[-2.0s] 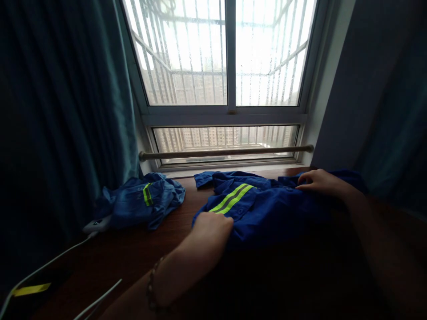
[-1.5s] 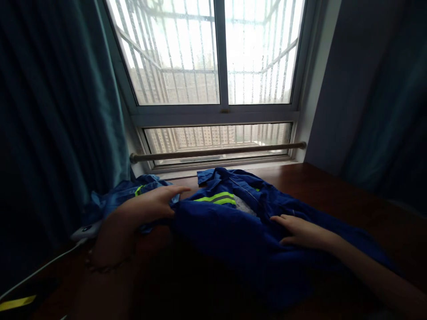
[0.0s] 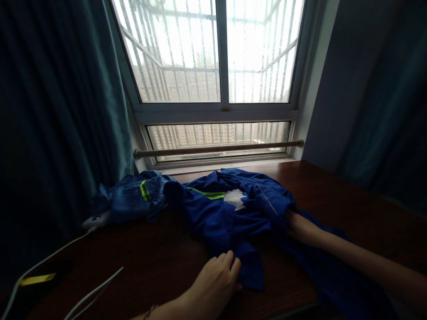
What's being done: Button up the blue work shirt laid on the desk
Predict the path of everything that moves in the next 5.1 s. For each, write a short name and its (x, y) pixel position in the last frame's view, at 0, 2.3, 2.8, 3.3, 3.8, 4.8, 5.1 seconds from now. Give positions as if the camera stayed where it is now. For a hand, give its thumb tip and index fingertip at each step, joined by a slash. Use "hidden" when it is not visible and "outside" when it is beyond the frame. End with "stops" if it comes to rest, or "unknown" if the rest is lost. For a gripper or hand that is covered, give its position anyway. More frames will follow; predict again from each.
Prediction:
dark blue work shirt with reflective stripes: (257, 222) (259, 240) (261, 243) (260, 237) (254, 235) (243, 230) (244, 231)
left hand: (237, 284)/(237, 268) (221, 260)/(215, 251) (228, 218)/(226, 229) (249, 223)/(242, 208) unknown
right hand: (288, 227)/(279, 212) (365, 262)/(354, 261) (328, 222)/(326, 225) (345, 215)/(342, 215) (290, 197)/(289, 201) (229, 200)/(226, 193) (254, 183)/(256, 187)

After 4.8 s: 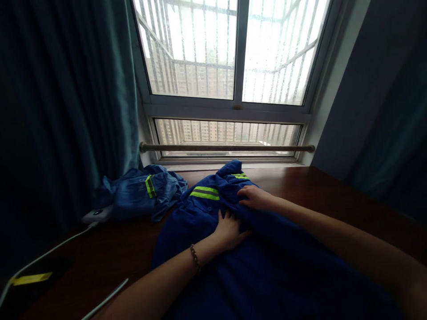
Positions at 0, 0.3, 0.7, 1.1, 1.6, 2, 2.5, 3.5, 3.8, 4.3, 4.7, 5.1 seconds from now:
dark blue work shirt with reflective stripes: (257, 240) (256, 240) (258, 241) (257, 240) (262, 241) (263, 242) (259, 238) (254, 235) (252, 232) (254, 235) stops
left hand: (253, 233)/(247, 213) (253, 233)/(246, 213) (254, 233)/(247, 212) (253, 232)/(244, 203) (255, 234)/(252, 217) (255, 234)/(249, 212) unknown
right hand: (242, 205)/(238, 197) (267, 188)/(268, 193) (292, 175)/(294, 180) (255, 189)/(256, 183) (295, 173)/(295, 173) (253, 203)/(254, 202) (248, 192)/(247, 190) (254, 196)/(250, 193) (252, 196)/(247, 194) (251, 194)/(251, 194) (251, 194)/(250, 194) (256, 184)/(249, 184)

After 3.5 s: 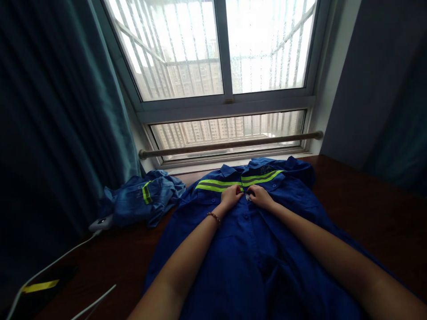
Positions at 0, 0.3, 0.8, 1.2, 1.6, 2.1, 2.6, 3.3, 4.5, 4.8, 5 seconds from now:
left hand: (243, 194)/(241, 192) (242, 194)/(241, 192) (242, 193)/(244, 192) (242, 192)/(245, 189) (243, 190)/(242, 191) (240, 187)/(240, 185) (242, 189)/(242, 187) (245, 187)/(244, 189) (239, 189)/(236, 187) stops
right hand: (251, 194)/(247, 191) (249, 195)/(245, 192) (248, 192)/(247, 192) (248, 193)/(248, 192) (251, 182)/(245, 182) (248, 186)/(244, 185) (247, 189)/(245, 188) (248, 189)/(245, 188) (245, 193)/(240, 189) stops

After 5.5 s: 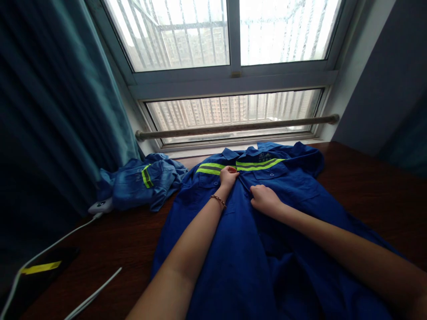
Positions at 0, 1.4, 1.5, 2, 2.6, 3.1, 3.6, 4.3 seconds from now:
left hand: (240, 174)/(236, 171) (251, 192)/(246, 191) (250, 194)/(245, 192) (253, 189)/(248, 192) (246, 191)/(240, 187) (250, 195)/(244, 186) (250, 194)/(247, 186) (249, 183)/(241, 178)
right hand: (256, 198)/(252, 197) (251, 189)/(247, 189) (251, 190)/(247, 190) (250, 194)/(252, 192) (248, 194)/(252, 190) (251, 188)/(254, 192) (253, 187)/(253, 191) (261, 205)/(261, 204)

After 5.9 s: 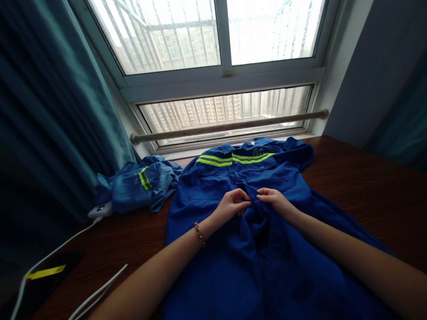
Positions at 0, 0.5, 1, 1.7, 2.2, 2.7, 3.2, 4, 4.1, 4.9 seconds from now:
dark blue work shirt with reflective stripes: (251, 217) (251, 218) (251, 217) (251, 217) (252, 218) (251, 218) (252, 218) (243, 197) (243, 197) (239, 200)
left hand: (253, 203)/(248, 201) (253, 206)/(248, 205) (253, 201)/(248, 200) (254, 201)/(251, 202) (251, 197)/(244, 200) (249, 198)/(242, 194) (249, 204)/(245, 194) (234, 178)/(232, 175) (237, 181)/(233, 178) (196, 210)/(193, 212)
right hand: (256, 196)/(256, 196) (254, 199)/(250, 204) (256, 194)/(251, 199) (251, 204)/(254, 205) (249, 206)/(256, 204) (249, 204)/(255, 207) (253, 193)/(260, 204) (255, 187)/(255, 190) (256, 185)/(257, 189) (260, 190)/(261, 191)

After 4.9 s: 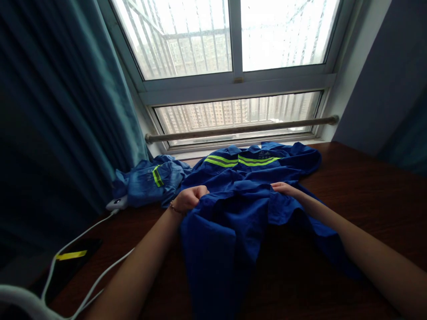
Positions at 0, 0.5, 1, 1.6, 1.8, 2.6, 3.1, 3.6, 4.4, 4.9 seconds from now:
dark blue work shirt with reflective stripes: (247, 200) (245, 205) (247, 209) (249, 210) stops
left hand: (208, 207)/(204, 209) (222, 211)/(219, 210) (223, 196)/(220, 199) (247, 199)/(239, 202) (245, 192)/(237, 196) (241, 252)/(244, 251) (241, 219)/(246, 215) (239, 219)/(247, 217) (245, 215)/(246, 215) (250, 214)/(250, 211)
right hand: (268, 192)/(269, 193) (263, 190)/(262, 196) (255, 206)/(255, 211) (252, 224)/(262, 220) (256, 226)/(257, 226) (262, 206)/(255, 195) (254, 218)/(247, 203) (259, 206)/(253, 194) (254, 211)/(250, 205) (255, 212)/(253, 202)

